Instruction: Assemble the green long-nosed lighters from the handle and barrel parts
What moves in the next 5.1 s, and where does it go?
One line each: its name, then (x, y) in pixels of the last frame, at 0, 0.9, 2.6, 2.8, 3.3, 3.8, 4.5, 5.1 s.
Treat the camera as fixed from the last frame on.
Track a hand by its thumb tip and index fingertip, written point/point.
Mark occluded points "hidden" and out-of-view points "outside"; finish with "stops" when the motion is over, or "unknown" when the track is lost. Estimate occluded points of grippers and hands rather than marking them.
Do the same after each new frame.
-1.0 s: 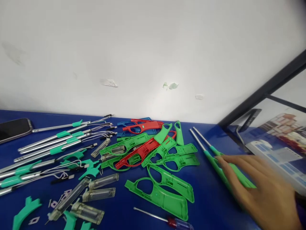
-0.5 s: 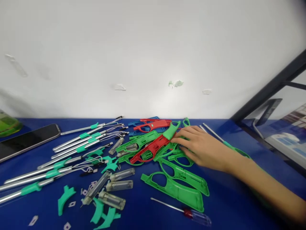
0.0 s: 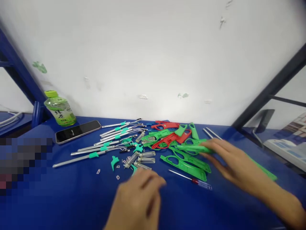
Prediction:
green handle shell half: (194, 149) (171, 193) (178, 212) (178, 213) (176, 213) (177, 214) (178, 216) (181, 215)
metal barrel with teal collar and wires: (93, 155) (96, 151) (133, 212) (132, 213) (129, 211) (129, 211) (129, 210) (110, 221)
left hand: (151, 184)/(165, 184) (94, 151)/(98, 151) (123, 222)/(147, 206) (121, 223)/(148, 208) (120, 220)/(144, 206) (124, 219)/(145, 205) (123, 223)/(144, 204) (163, 203)/(172, 195)
right hand: (203, 154)/(195, 149) (179, 200)/(168, 187) (180, 219)/(172, 206) (179, 221)/(173, 208) (182, 219)/(177, 212) (182, 228)/(184, 225) (185, 220)/(182, 215) (182, 217)/(179, 211)

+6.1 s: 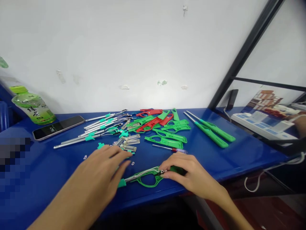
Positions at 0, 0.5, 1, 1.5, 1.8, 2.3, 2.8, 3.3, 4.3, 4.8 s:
metal barrel with teal collar and wires: (122, 183) (122, 183) (122, 183) (122, 183) (122, 183) (96, 193) (102, 188) (103, 186) (110, 182) (106, 181)
teal plastic trigger: (119, 168) (120, 167) (118, 162) (132, 168) (151, 185) (150, 179) (149, 177) (152, 175) (157, 174) (157, 173)
left hand: (128, 159)/(133, 158) (119, 166)/(120, 166) (122, 161)/(118, 167) (136, 165)/(134, 170) (146, 177)/(147, 186) (127, 184)/(146, 175) (132, 184)/(146, 174) (139, 180)/(148, 173) (135, 177)/(151, 169) (134, 174)/(151, 168)
right hand: (161, 177)/(159, 173) (160, 177)/(160, 174) (161, 176)/(160, 174) (160, 176)/(160, 174) (161, 177)/(160, 174) (161, 176)/(160, 174) (160, 175)/(158, 171) (161, 175)/(157, 166) (161, 176)/(159, 169) (162, 176)/(161, 170)

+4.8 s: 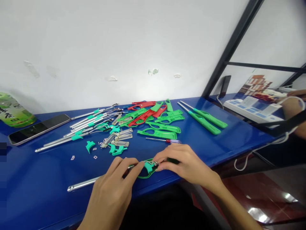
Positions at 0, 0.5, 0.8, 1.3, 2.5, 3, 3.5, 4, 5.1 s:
metal barrel with teal collar and wires: (97, 180) (94, 182) (95, 180) (100, 179) (109, 175) stops
left hand: (126, 170)/(144, 162) (129, 169)/(142, 163) (133, 170)/(144, 162) (134, 171)/(144, 164) (143, 173)/(145, 167) (144, 171)/(144, 165) (142, 172)/(144, 167) (143, 172)/(145, 166) (143, 172)/(146, 169)
right hand: (154, 169)/(153, 164) (155, 170)/(155, 166) (155, 170)/(157, 167) (154, 168)/(158, 168) (154, 168)/(156, 169) (154, 170)/(157, 169) (153, 171)/(157, 169) (151, 173)/(158, 170) (154, 167)/(156, 167)

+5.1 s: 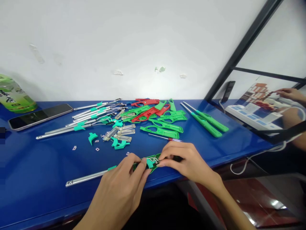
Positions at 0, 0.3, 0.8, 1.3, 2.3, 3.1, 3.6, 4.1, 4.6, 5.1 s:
green handle shell half: (156, 161) (154, 161) (153, 162) (154, 162) (153, 163) (147, 168) stops
metal barrel with teal collar and wires: (111, 169) (112, 169) (111, 170) (111, 171) (116, 169) (106, 172) stops
clear gas tank: (125, 138) (125, 138) (125, 138) (125, 138) (125, 138) (125, 138) (125, 138) (126, 137) (137, 130) (148, 145)
small pale slotted clip: (98, 149) (98, 149) (98, 149) (98, 149) (98, 149) (98, 149) (98, 149) (98, 151) (91, 146) (116, 158)
left hand: (146, 167)/(149, 164) (146, 169)/(148, 163) (144, 169)/(147, 161) (134, 167)/(141, 156) (124, 163)/(130, 166) (105, 154)/(111, 150) (92, 147)/(97, 148) (95, 149)/(100, 153) (88, 146)/(91, 149) (111, 155)/(116, 157)
right hand: (157, 163)/(159, 164) (157, 166)/(159, 168) (160, 167)/(158, 169) (162, 161)/(156, 161) (157, 164)/(155, 160) (165, 149)/(160, 150) (151, 139)/(147, 139) (126, 139)/(129, 137) (142, 132)/(143, 133) (150, 148)/(145, 144)

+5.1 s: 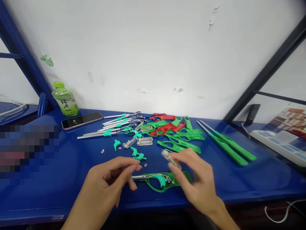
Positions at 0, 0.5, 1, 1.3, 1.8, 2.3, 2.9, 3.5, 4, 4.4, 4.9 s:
clear gas tank: (170, 159) (155, 179) (156, 178) (155, 177) (155, 179) (154, 181) (154, 187) (154, 186) (154, 188) (153, 190) (173, 168)
small pale slotted clip: (141, 166) (146, 174) (147, 175) (145, 175) (146, 177) (146, 180) (148, 183) (147, 184) (148, 186) (147, 187) (170, 168)
left hand: (138, 162)/(138, 166) (146, 170)/(145, 173) (149, 170)/(146, 177) (148, 170)/(146, 176) (150, 174)/(147, 180) (153, 180)/(146, 191) (155, 178)/(143, 200) (150, 178)/(143, 197) (155, 177)/(142, 197) (157, 180)/(141, 201) (144, 174)/(136, 197)
right hand: (172, 163)/(167, 158) (160, 181)/(155, 175) (162, 178)/(156, 172) (161, 179)/(155, 173) (162, 177)/(155, 172) (161, 179)/(153, 173) (158, 184)/(152, 179) (158, 185)/(154, 179) (158, 189)/(152, 183) (157, 192)/(152, 185) (172, 171)/(167, 170)

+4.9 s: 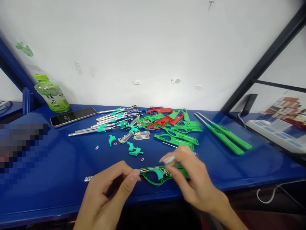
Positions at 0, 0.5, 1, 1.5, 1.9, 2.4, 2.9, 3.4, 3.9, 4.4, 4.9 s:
green handle shell half: (165, 174) (168, 173) (168, 173) (167, 173) (167, 173) (171, 173) (174, 168) stops
metal barrel with teal collar and wires: (141, 171) (109, 176) (111, 176) (110, 177) (110, 178) (122, 175) (124, 174) stops
clear gas tank: (170, 161) (182, 160) (178, 168) (175, 173) (174, 167) (176, 164) (185, 152) (177, 158) (177, 158) (176, 159) (176, 160)
small pale slotted clip: (166, 161) (181, 157) (177, 171) (173, 178) (172, 170) (174, 166) (180, 151) (169, 161) stops
left hand: (140, 169)/(132, 192) (144, 174)/(155, 165) (141, 175)/(156, 168) (141, 175)/(158, 166) (142, 175)/(158, 167) (160, 161)/(163, 167) (160, 161)/(165, 167) (162, 160)/(165, 164) (162, 160)/(165, 164) (162, 161)/(165, 165) (162, 161)/(164, 168)
right hand: (169, 164)/(164, 164) (169, 167)/(179, 168) (172, 163)/(174, 174) (173, 163)/(168, 173) (171, 161)/(168, 168) (171, 159)/(168, 165) (180, 155)/(180, 155) (172, 162)/(172, 158) (172, 162)/(172, 158) (173, 163)/(170, 158) (172, 164)/(170, 157)

